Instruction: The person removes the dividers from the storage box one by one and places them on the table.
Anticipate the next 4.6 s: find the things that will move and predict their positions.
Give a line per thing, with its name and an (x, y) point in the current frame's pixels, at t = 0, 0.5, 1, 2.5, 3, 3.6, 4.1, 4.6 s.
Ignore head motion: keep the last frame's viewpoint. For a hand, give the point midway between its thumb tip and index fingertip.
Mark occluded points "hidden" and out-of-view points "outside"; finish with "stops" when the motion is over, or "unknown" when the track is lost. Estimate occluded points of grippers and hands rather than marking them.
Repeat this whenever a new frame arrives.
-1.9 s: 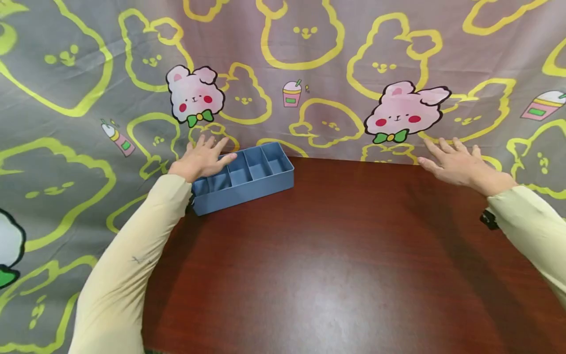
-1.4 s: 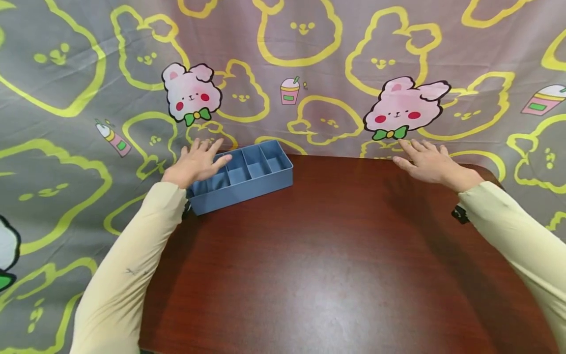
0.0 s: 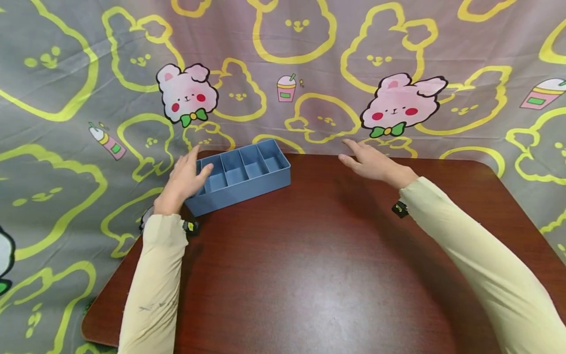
left hand: (203, 153) (198, 159) (194, 161) (179, 182) (180, 181) (184, 180) (187, 180) (190, 179)
right hand: (340, 149) (328, 147) (309, 152) (285, 158) (285, 159) (289, 159) (293, 161) (296, 165)

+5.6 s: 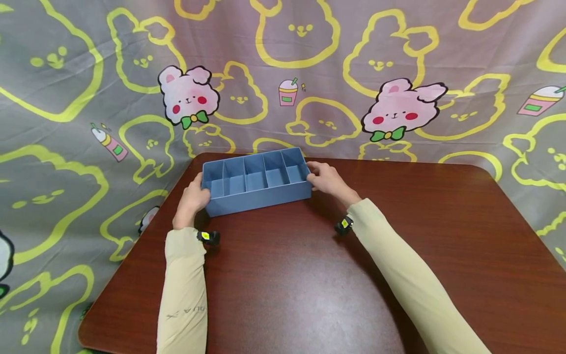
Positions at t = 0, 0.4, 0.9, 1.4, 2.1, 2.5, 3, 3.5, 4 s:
blue plastic storage box: (256, 183) (260, 183) (265, 183) (272, 183) (278, 181) (281, 181) (286, 181) (291, 181) (296, 181)
left hand: (200, 180) (204, 179) (210, 180) (216, 178) (222, 176) (225, 175) (231, 174) (235, 174) (241, 174)
right hand: (307, 169) (310, 169) (316, 171) (323, 171) (329, 172) (332, 172) (339, 173) (342, 173) (346, 173)

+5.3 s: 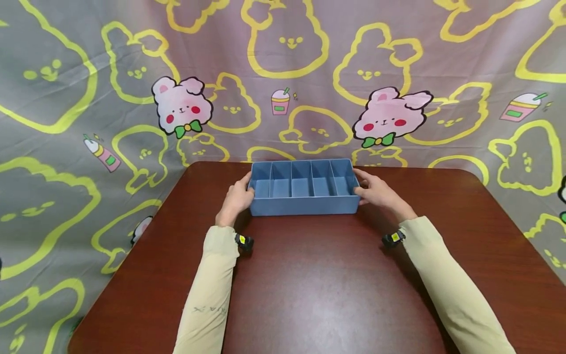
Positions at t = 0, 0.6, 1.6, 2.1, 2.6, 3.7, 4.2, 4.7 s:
blue plastic storage box: (303, 188) (308, 187) (315, 186) (318, 186) (321, 186) stops
left hand: (251, 178) (254, 177) (262, 175) (265, 174) (268, 173) (276, 164) (287, 159) (292, 160)
right hand: (354, 179) (358, 180) (365, 179) (367, 178) (370, 178) (374, 178) stops

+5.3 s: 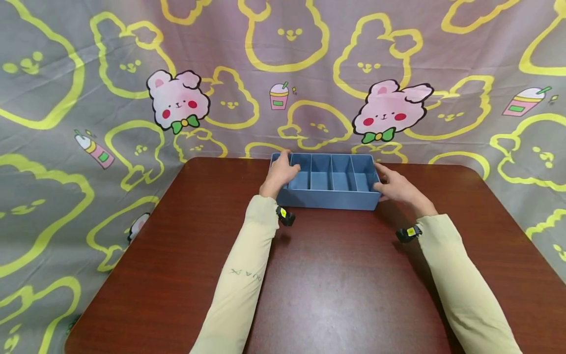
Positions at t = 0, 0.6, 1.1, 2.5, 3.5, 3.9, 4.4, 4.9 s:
flat blue plastic divider: (290, 171) (290, 171) (290, 171) (290, 170) (291, 164) (289, 159) (290, 153) (297, 153)

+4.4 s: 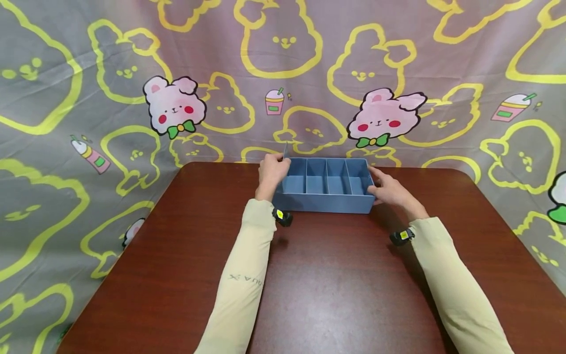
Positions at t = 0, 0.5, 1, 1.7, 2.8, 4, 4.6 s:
flat blue plastic divider: (284, 160) (291, 160) (300, 163) (311, 163) (331, 189) (338, 215) (337, 224)
left hand: (287, 162) (292, 155) (299, 160) (309, 155) (334, 179) (342, 200) (343, 210)

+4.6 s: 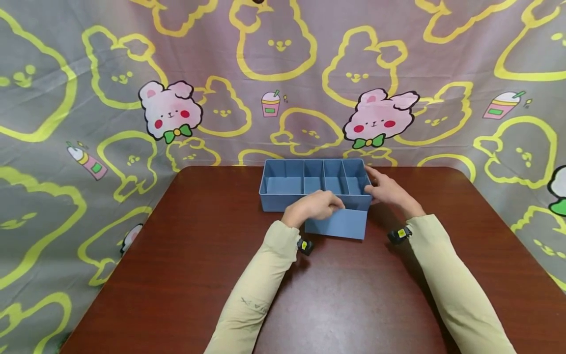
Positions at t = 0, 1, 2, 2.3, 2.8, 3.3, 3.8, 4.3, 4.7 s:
flat blue plastic divider: (337, 223) (332, 229) (341, 241) stops
left hand: (342, 209) (339, 215) (346, 220) (346, 214) (339, 198) (327, 182) (316, 172) (307, 165) (302, 164)

